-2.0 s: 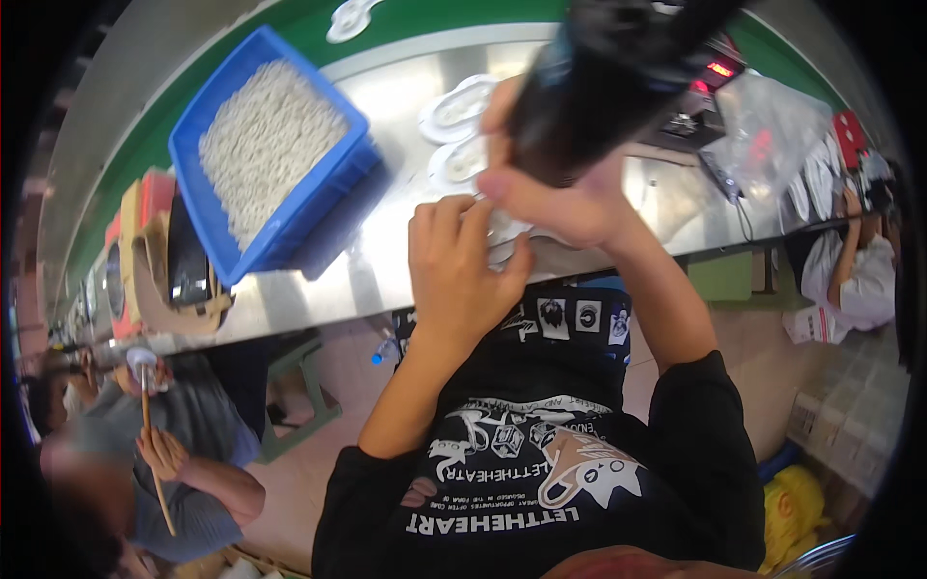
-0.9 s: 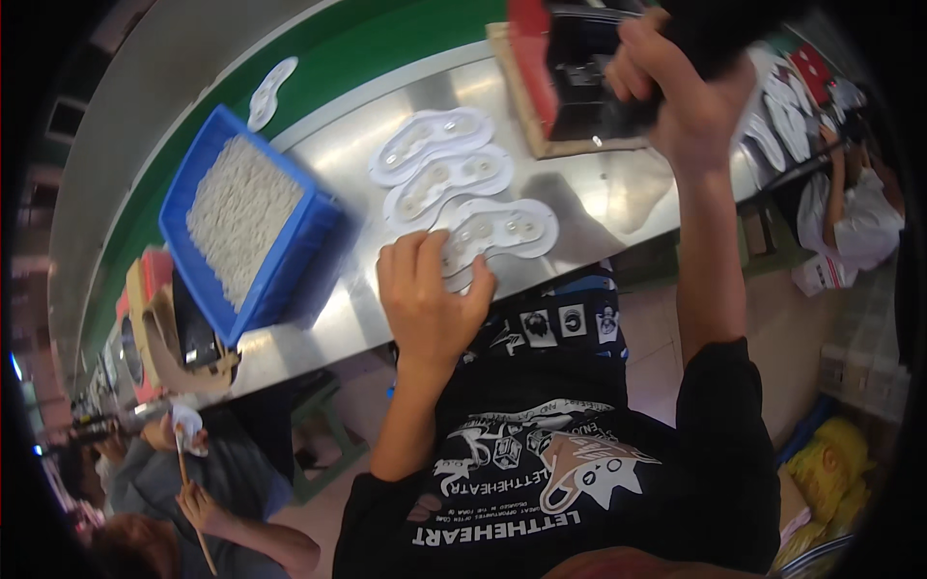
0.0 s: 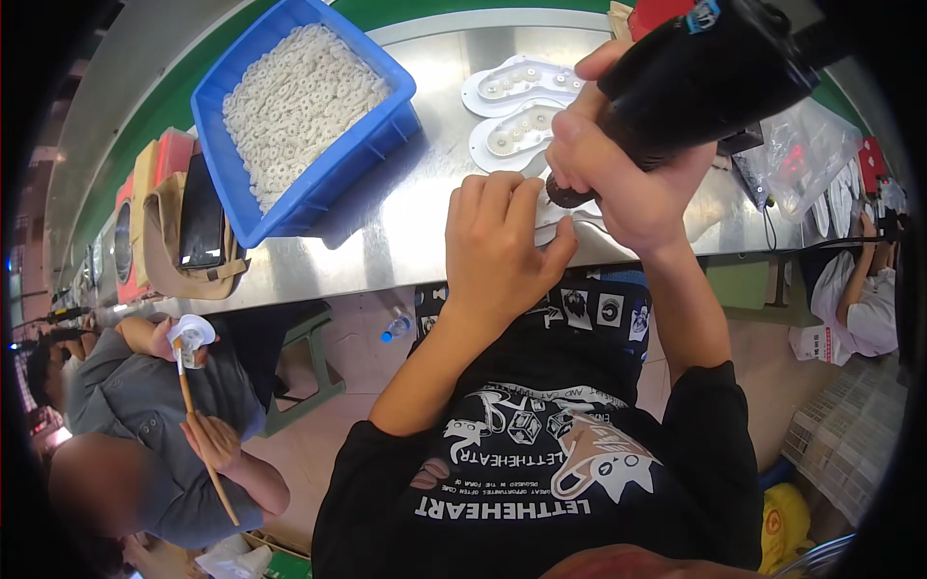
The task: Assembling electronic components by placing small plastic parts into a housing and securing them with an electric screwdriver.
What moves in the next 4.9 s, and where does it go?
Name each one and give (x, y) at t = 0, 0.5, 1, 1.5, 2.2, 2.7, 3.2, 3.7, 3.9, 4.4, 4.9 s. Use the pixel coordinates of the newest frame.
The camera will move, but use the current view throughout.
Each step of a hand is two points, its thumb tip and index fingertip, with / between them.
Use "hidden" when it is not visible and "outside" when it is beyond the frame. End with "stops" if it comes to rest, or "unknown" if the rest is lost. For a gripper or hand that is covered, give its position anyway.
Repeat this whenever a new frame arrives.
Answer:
black electric screwdriver: (681, 90) (638, 111) (639, 168) (754, 306) (797, 291) hidden hidden hidden (791, 256) stops
white curved plastic housing: (562, 214) (545, 210) (601, 222) (571, 246) (240, 56) (251, 53) (247, 20) (406, 73) (587, 195) (583, 196) (566, 199)
left hand: (560, 220)/(540, 188) (554, 217)/(534, 187) (583, 235)/(554, 210) (569, 256)/(536, 232) outside/(292, 7) (253, 71)/(235, 68) (257, 32)/(241, 28) (519, 107)/(497, 20) (542, 244)/(548, 181) (553, 228)/(558, 192) (403, 118)/(397, 84)
right hand: (556, 123)/(572, 63) (535, 158)/(571, 107) (605, 159)/(611, 114) (699, 308)/(723, 258) (751, 275)/(766, 253) (763, 266)/(765, 247) (787, 270)/(789, 264) (785, 267)/(787, 253) (768, 250)/(778, 231) (759, 252)/(772, 226) (759, 249)/(770, 226)

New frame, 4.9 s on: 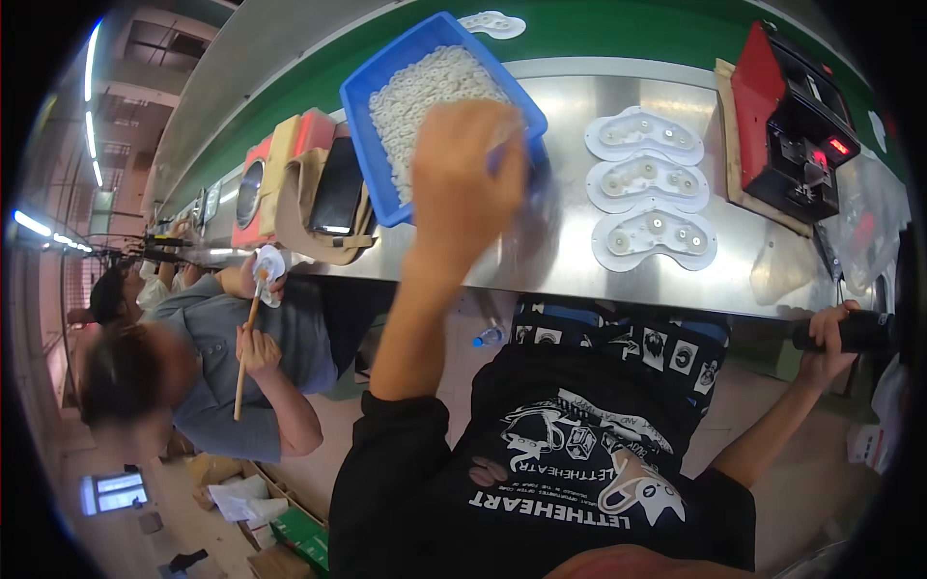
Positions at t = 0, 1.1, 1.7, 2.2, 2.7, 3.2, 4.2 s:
white curved plastic housing: (653, 237) (653, 237) (653, 237) (636, 230) (642, 229) (633, 216) (643, 242)
small white plastic gear: hidden (434, 130) (638, 290) (624, 229) (635, 226) hidden hidden
left hand: (520, 142)/(516, 113) (436, 132)/(434, 122) (628, 292)/(631, 275) (617, 239)/(616, 228) (628, 237)/(628, 229) (631, 230)/(631, 219) (499, 283)/(492, 268)
right hand: (828, 322)/(843, 299) (827, 316)/(844, 295) (671, 310)/(686, 279) (655, 233)/(660, 222) (649, 222)/(657, 207) (644, 188)/(641, 175) (732, 200)/(739, 160)

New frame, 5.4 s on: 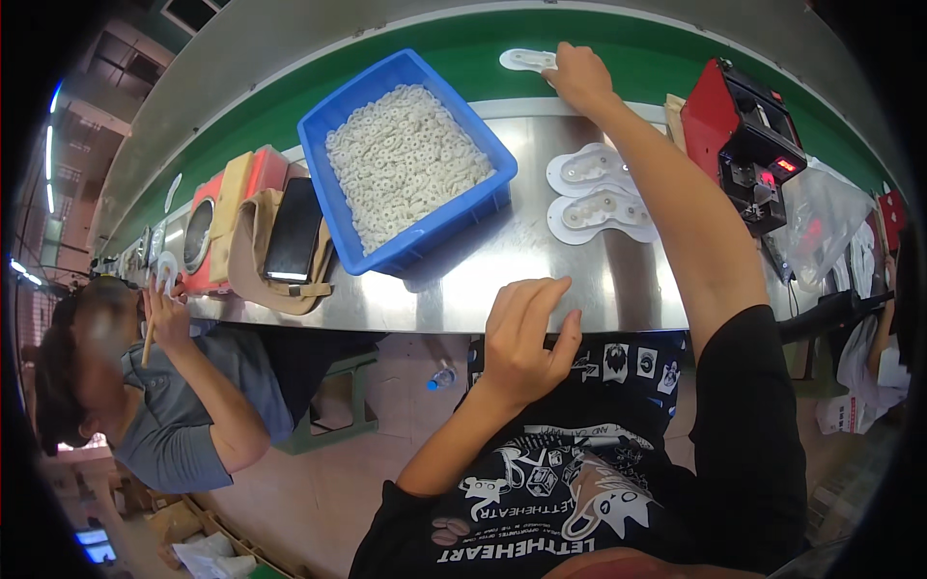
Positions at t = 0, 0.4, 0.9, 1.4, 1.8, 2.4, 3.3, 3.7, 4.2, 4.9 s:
white curved plastic housing: (532, 61) (528, 64) (515, 73) (412, 63) (322, 91) (231, 134) (389, 82) (432, 62) (508, 52) (555, 242)
white curved plastic housing: (591, 169) (591, 169) (584, 164) (646, 80) (709, 91) (748, 115) (575, 56) (517, 60) (581, 76) (613, 142)
left hand: (572, 310)/(565, 280) (536, 152)/(529, 131) (542, 75)/(530, 56) (419, 63)/(418, 58) (331, 88)/(323, 91) (230, 126)/(225, 128) (386, 72)/(403, 65) (440, 62)/(444, 53) (500, 58)/(507, 41) (557, 296)/(546, 267)
right hand: (545, 74)/(562, 63) (562, 78)/(568, 60) (592, 168)/(580, 142) (633, 58)/(632, 53) (695, 63)/(699, 58) (746, 58)/(737, 64) (579, 39)/(590, 36) (512, 56)/(528, 41) (564, 64)/(563, 56) (588, 124)/(593, 100)

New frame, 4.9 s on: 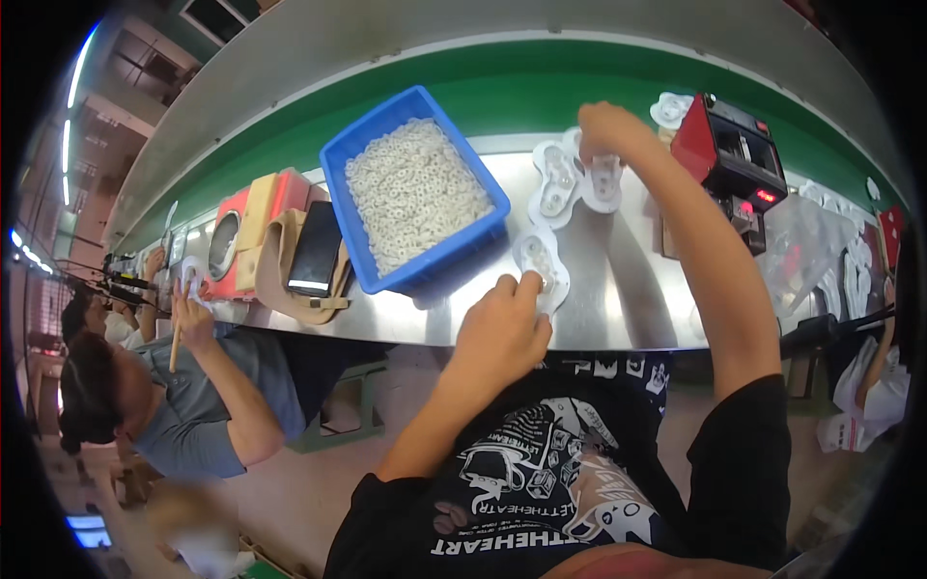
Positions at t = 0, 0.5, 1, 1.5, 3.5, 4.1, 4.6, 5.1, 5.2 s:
white curved plastic housing: (540, 269) (561, 278) (563, 251) (576, 239) stops
white curved plastic housing: (600, 174) (597, 229) (587, 203) stops
white curved plastic housing: (671, 110) (671, 110) (631, 113) (622, 107) (587, 294) (574, 288) (577, 296) stops
small white plastic gear: hidden hidden hidden hidden (412, 202) (570, 312) (570, 286) stops
left hand: (540, 318)/(531, 291) (568, 313)/(556, 291) (581, 301)/(581, 273) (433, 202)/(436, 182) (401, 209)/(399, 203) (556, 323)/(561, 310) (555, 294)/(558, 281) (563, 289)/(566, 277) (563, 290)/(565, 278)
right hand: (579, 154)/(586, 131) (583, 224)/(569, 162) (621, 94)/(611, 78) (628, 101)/(621, 91) (602, 297)/(602, 266) (586, 315)/(586, 305) (587, 290)/(591, 282) (587, 291)/(582, 275) (587, 292)/(582, 277)

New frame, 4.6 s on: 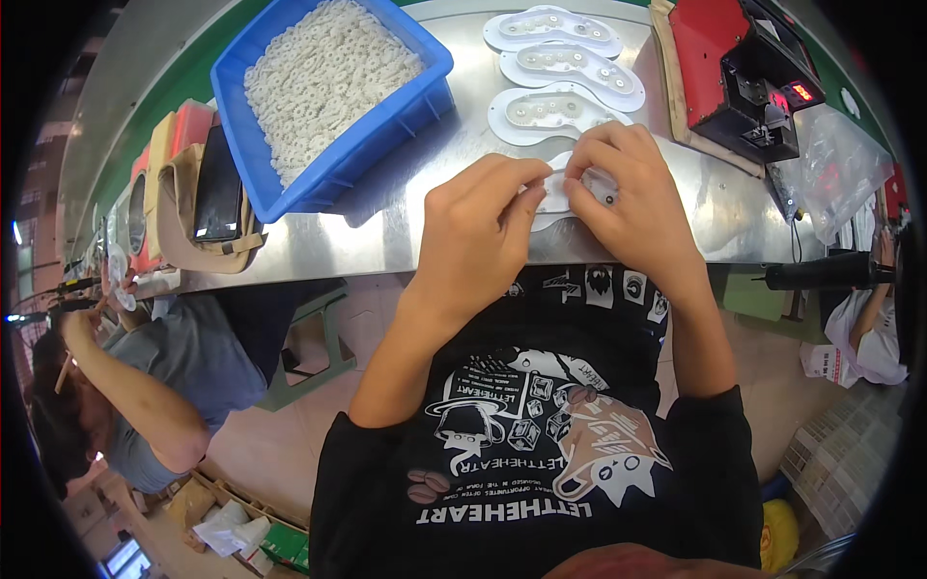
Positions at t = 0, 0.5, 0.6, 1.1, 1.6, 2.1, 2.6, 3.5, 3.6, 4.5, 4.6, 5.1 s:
black electric screwdriver: (823, 272) (823, 272) (823, 272) (823, 272) (823, 272) (798, 269) (816, 101) (797, 163) (788, 145) (750, 147) (707, 124) (799, 95)
white curved plastic housing: (568, 191) (574, 188) (574, 188) (564, 180) (568, 190) (618, 214) (624, 210) (619, 200) (623, 201) (603, 210) (585, 215) (629, 206)
left hand: (535, 189)/(539, 171) (545, 183)/(550, 166) (545, 184)/(548, 167) (540, 181)/(540, 162) (530, 188)/(524, 164) (581, 231)/(583, 186) (586, 234)/(585, 188) (595, 230)/(584, 183) (600, 229)/(589, 181) (603, 229)/(592, 185) (604, 227)/(596, 183) (594, 229)/(583, 183)
right hand: (580, 184)/(584, 173) (579, 185)/(571, 163) (580, 187)/(571, 166) (581, 195)/(567, 180) (789, 254)/(820, 250) (780, 260)/(796, 240) unknown

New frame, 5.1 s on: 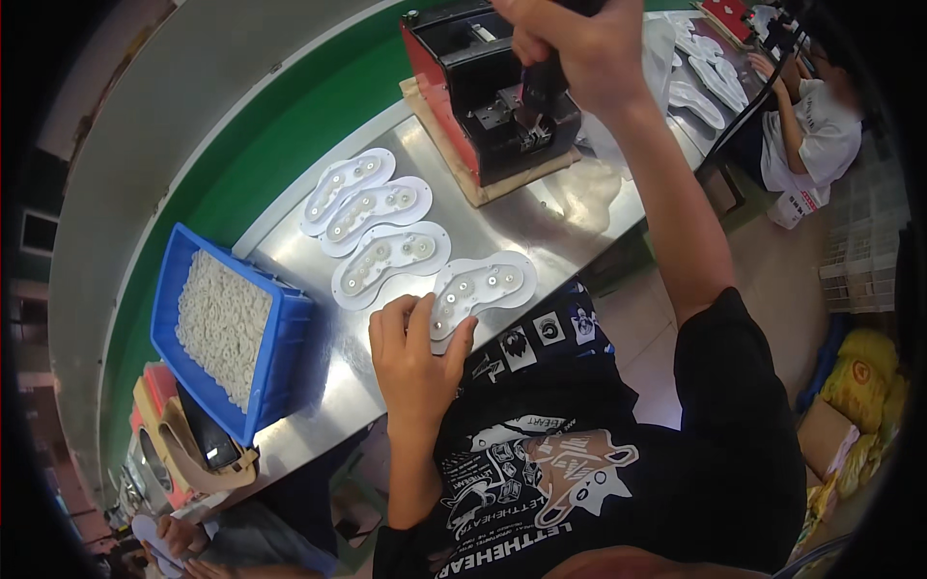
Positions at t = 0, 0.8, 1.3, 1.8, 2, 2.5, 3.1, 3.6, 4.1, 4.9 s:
black electric screwdriver: (550, 58) (515, 175) (508, 199) (503, 212) (501, 216) (517, 214) (505, 201) (649, 201) (603, 170) (571, 14)
white curved plastic housing: (479, 288) (460, 301) (454, 303) (448, 299) (443, 300) (445, 297) (451, 308) (274, 246) (283, 157) (251, 177)
left hand: (468, 323)/(432, 299) (473, 321)/(436, 300) (474, 322)/(436, 306) (476, 324)/(438, 298) (477, 327)/(438, 301) (478, 323)/(440, 300) (476, 326)/(441, 318) (311, 249)/(267, 254) (276, 164)/(253, 168) (379, 311)/(346, 287)
right hand: outside (413, 263)/(390, 215) (399, 289)/(375, 250) (404, 273)/(363, 244) (398, 288)/(363, 259) (404, 303)/(389, 262) (420, 321)/(399, 264) (589, 256)/(596, 205) (565, 206)/(555, 144) (500, 21)/outside

